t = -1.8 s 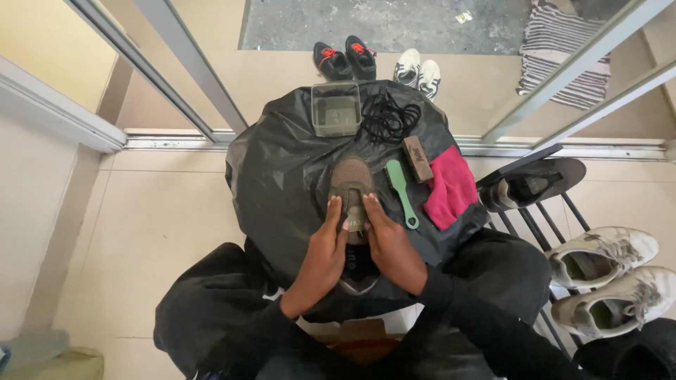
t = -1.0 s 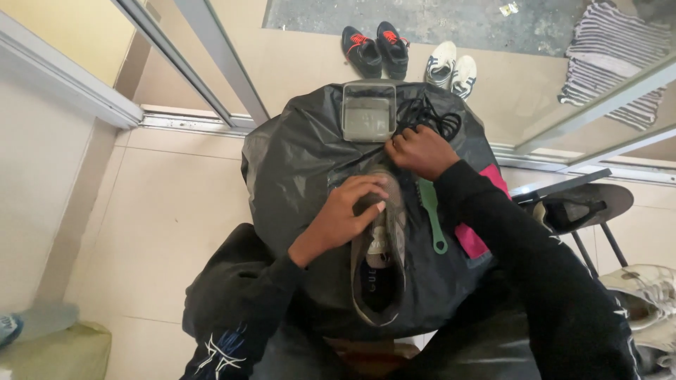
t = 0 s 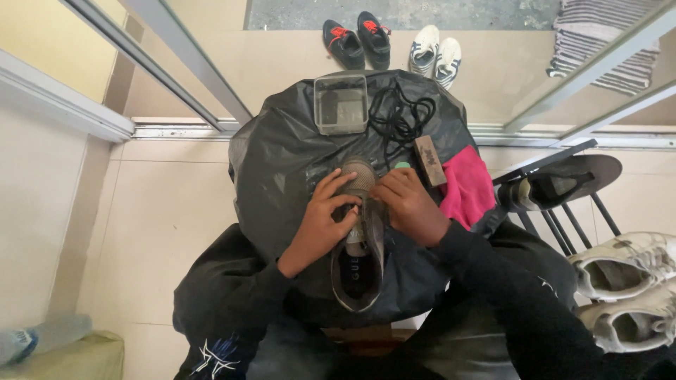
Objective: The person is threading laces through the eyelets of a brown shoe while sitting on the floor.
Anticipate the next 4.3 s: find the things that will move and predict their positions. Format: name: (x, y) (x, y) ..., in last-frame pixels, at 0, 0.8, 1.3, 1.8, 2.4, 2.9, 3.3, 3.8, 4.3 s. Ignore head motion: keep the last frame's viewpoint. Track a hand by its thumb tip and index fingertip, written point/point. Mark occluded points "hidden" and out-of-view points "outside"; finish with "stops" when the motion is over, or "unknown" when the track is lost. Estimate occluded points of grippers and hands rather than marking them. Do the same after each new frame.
black shoelace: (388, 135) (394, 132) (394, 132) (395, 132) (391, 134) (381, 137) (377, 137) (371, 136) (379, 137)
right hand: (374, 192)/(371, 195) (370, 191)/(369, 194) (371, 200)/(371, 201) (363, 219)/(370, 207) (372, 222)/(361, 207) (373, 203)/(368, 199) (361, 226)/(360, 210) (361, 220)/(366, 208) (358, 229)/(376, 235)

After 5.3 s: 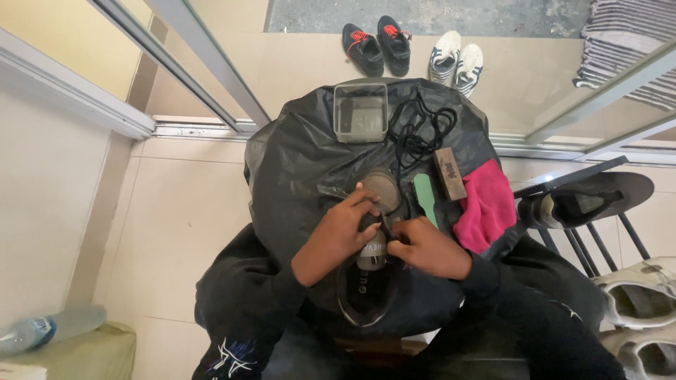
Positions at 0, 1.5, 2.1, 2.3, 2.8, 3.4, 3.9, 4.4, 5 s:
black shoelace: (400, 154) (402, 166) stops
left hand: (378, 226)/(374, 220) (380, 199)/(381, 194) (362, 230)/(353, 204) (363, 229)/(352, 208) (356, 223)/(355, 207) (359, 223)/(352, 205) (361, 228)/(353, 207) (358, 225)/(353, 205) (352, 212)/(355, 203)
right hand: (385, 240)/(401, 254) (384, 203)/(381, 187) (375, 205)/(369, 197) (368, 213)/(365, 207) (370, 221)/(373, 216) (360, 216)/(371, 220) (358, 213)/(367, 221) (359, 213)/(370, 225) (361, 217)/(365, 218)

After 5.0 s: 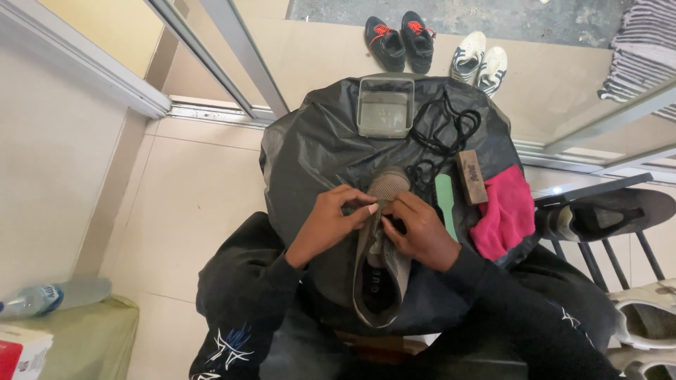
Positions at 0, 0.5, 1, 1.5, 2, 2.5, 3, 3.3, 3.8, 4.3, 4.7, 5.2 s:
black shoelace: (425, 169) (426, 170) (421, 173) (414, 178) (418, 178) (379, 207) (389, 208) (384, 206) (381, 202) (374, 201) (369, 187) (373, 200)
left hand: (373, 209)/(376, 200) (377, 202)/(373, 205) (365, 192)/(364, 204) (350, 175)/(346, 154) (358, 198)/(369, 194) (305, 152)/(302, 155) (367, 200)/(373, 195) (313, 163)/(323, 155) (371, 205)/(375, 204) (328, 157)/(326, 164) (370, 203)/(374, 202) (327, 163)/(337, 164)
right hand: (381, 215)/(385, 216) (382, 215)/(381, 213) (380, 248)/(382, 242) (383, 243)/(397, 248) (385, 241)/(400, 251) (390, 237)/(402, 250) (388, 247)/(398, 255) (390, 242)/(402, 257) (386, 241)/(400, 253) (388, 240)/(400, 256) (387, 240)/(399, 252) (389, 241)/(403, 256)

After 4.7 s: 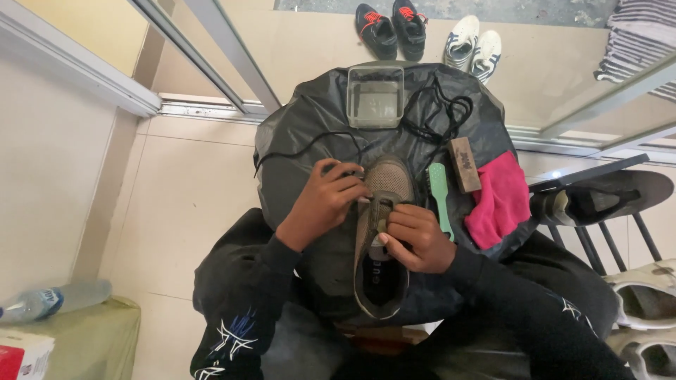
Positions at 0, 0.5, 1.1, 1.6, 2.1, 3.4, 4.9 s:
black shoelace: (360, 179) (365, 192) (369, 190) (376, 193) (384, 198) (391, 170) (408, 187)
left hand: (361, 195)/(365, 194) (316, 156)/(327, 157) (368, 178)/(366, 173) (371, 184)/(368, 176) (368, 185)/(366, 163) (403, 216)/(404, 181) (395, 219)/(412, 196)
right hand: (379, 232)/(391, 244) (381, 233)/(396, 248) (387, 219)/(387, 221) (421, 186)/(420, 182) (419, 179)/(408, 167) (406, 180)/(417, 194) (449, 149)/(452, 178)

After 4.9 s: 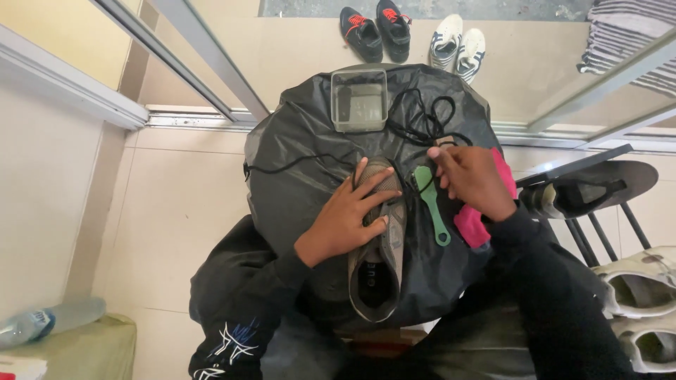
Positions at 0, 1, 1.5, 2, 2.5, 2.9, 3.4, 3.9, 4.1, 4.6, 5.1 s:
black shoelace: (396, 188) (391, 199) (381, 198) (374, 201) (378, 187) (375, 193) (375, 187) (361, 168) (354, 166) (358, 158) (355, 185)
left hand: (384, 220)/(400, 196) (382, 222)/(397, 189) (356, 183)/(368, 169) (364, 175)/(375, 156) (375, 155)/(377, 137) (366, 159)/(372, 137) (347, 154)/(345, 127) (353, 195)/(347, 195) (350, 191)/(348, 186) (352, 183)/(347, 171) (310, 147)/(303, 149)
right hand: (435, 148)/(439, 176) (425, 163)/(425, 176) (411, 176)/(411, 171) (396, 178)/(402, 164) (396, 176)/(394, 161) (394, 179)/(386, 163) (408, 168)/(403, 146) (383, 209)/(363, 215) (402, 208)/(355, 216) (388, 202)/(355, 212) (384, 205)/(352, 214)

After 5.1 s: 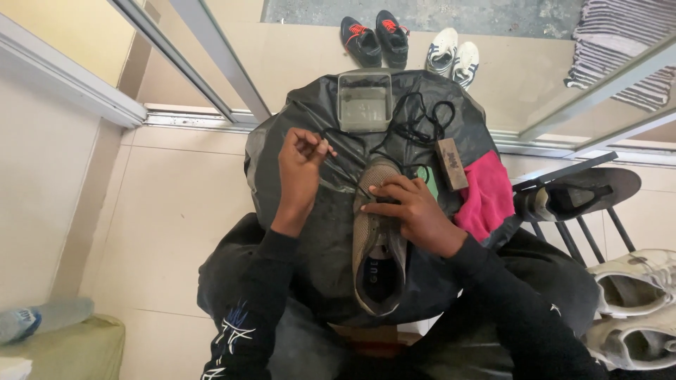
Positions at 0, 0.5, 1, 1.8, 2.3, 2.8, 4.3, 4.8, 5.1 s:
black shoelace: (364, 180) (373, 159) (380, 160) (397, 168) (400, 172) (425, 152) (548, 334) (570, 321) (576, 319)
left hand: (322, 143)/(316, 143) (371, 188)/(367, 180) (380, 185)/(378, 173) (398, 150)/(401, 130) (407, 145)/(408, 120) (430, 122)/(429, 88) unknown
right hand: (392, 200)/(362, 207) (404, 201)/(401, 199) (396, 188)/(388, 176) (412, 156)/(402, 139) (419, 153)/(415, 130) (445, 120)/(450, 91) unknown

